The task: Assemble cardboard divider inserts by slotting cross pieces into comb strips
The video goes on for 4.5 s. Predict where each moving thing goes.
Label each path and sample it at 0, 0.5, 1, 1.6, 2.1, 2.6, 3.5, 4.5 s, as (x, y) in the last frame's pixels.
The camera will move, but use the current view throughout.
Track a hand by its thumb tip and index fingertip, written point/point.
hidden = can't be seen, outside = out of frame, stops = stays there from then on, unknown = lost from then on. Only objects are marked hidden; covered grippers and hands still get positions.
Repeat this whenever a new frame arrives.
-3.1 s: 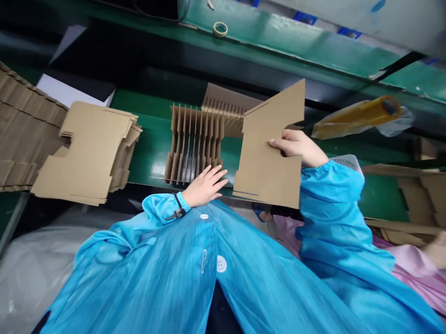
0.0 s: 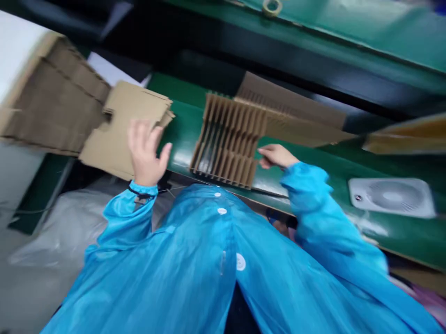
notched cardboard cross piece: (124, 128) (127, 131) (223, 129) (310, 148) (284, 139) (269, 141) (266, 153) hidden
notched cardboard cross piece: hidden hidden (127, 129) (127, 129) (127, 129) (127, 129) (127, 129) (264, 150)
left hand: (175, 152)/(164, 133) (96, 151)/(85, 154) (214, 202)/(226, 197) (245, 189)/(253, 177) (244, 188)/(252, 177) (243, 187)/(252, 177) (172, 147)/(155, 129) (244, 216)/(256, 216)

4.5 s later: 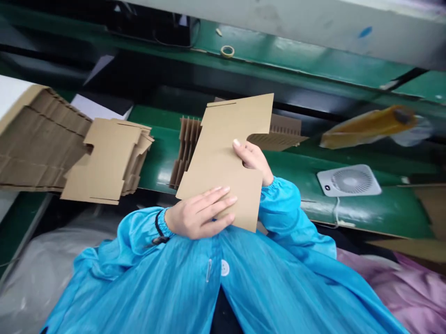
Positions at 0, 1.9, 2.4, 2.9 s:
notched cardboard cross piece: (226, 160) (241, 157) stops
notched cardboard cross piece: (105, 161) (105, 161) (108, 158) (79, 163)
left hand: (223, 221)/(232, 218) (226, 195)/(238, 193) (100, 179)/(69, 175) (127, 184)/(126, 170)
right hand: (230, 140)/(222, 149) (230, 164)/(234, 167) (246, 169)/(248, 165) (237, 171)/(239, 166)

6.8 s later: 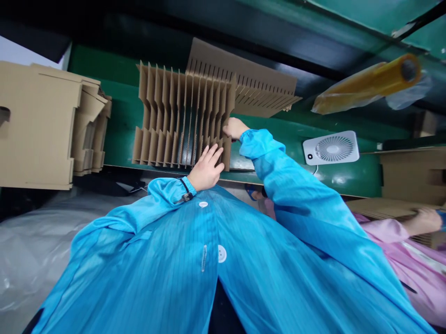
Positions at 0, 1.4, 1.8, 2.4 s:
notched cardboard cross piece: (36, 125) (40, 136) (93, 93) (288, 139)
left hand: (218, 170)/(222, 168) (0, 171)/outside (107, 187)/(87, 174) (224, 181)/(238, 181)
right hand: (219, 132)/(221, 137) (233, 157)/(236, 150) (212, 133)/(205, 136) (277, 132)/(273, 138)

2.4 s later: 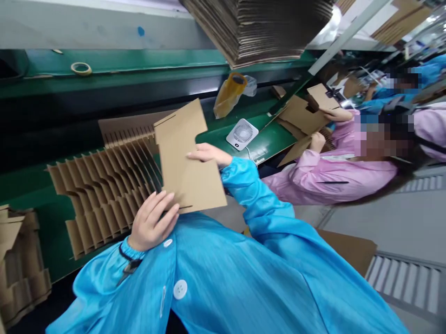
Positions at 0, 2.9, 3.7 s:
notched cardboard cross piece: (185, 160) (164, 166) (162, 170)
left hand: (176, 212)/(182, 205) (177, 203)/(181, 198) outside
right hand: (182, 157)/(186, 160) (164, 180)/(170, 183) (175, 182)/(175, 183)

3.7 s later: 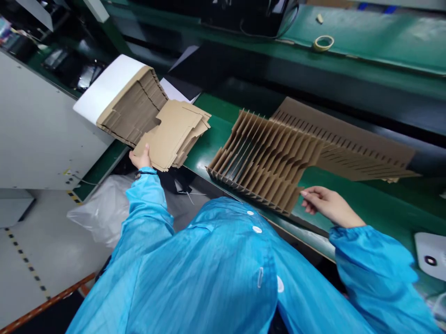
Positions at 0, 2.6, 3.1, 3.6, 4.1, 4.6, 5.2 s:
notched cardboard cross piece: (169, 133) hidden hidden (313, 173) (302, 178) (308, 179) hidden
notched cardboard cross piece: hidden (172, 130) (172, 130) (172, 130) (172, 130) (168, 134) (231, 121)
left hand: (149, 146)/(135, 148) (276, 210)/(286, 201) (274, 209)/(287, 208) (273, 208)/(288, 212) (271, 203)/(286, 197) (151, 148)/(139, 151) (219, 182)/(229, 176)

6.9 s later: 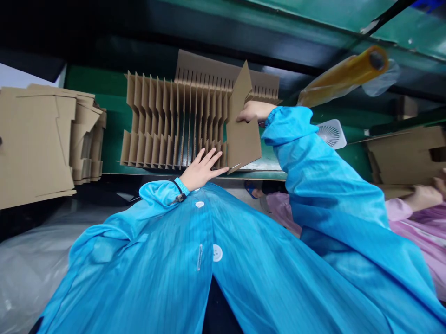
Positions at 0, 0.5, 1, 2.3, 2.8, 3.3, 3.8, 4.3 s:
notched cardboard cross piece: hidden (240, 121) hidden (227, 134) hidden hidden hidden hidden
notched cardboard cross piece: (33, 147) (33, 147) (33, 147) outside (210, 123) (281, 130) (260, 117) (244, 124)
left hand: (211, 170)/(226, 167) (211, 171)/(227, 168) (210, 172)/(226, 169) outside (215, 186)/(231, 177) (221, 179)/(231, 164) (217, 174)/(226, 162) (216, 173)/(227, 162)

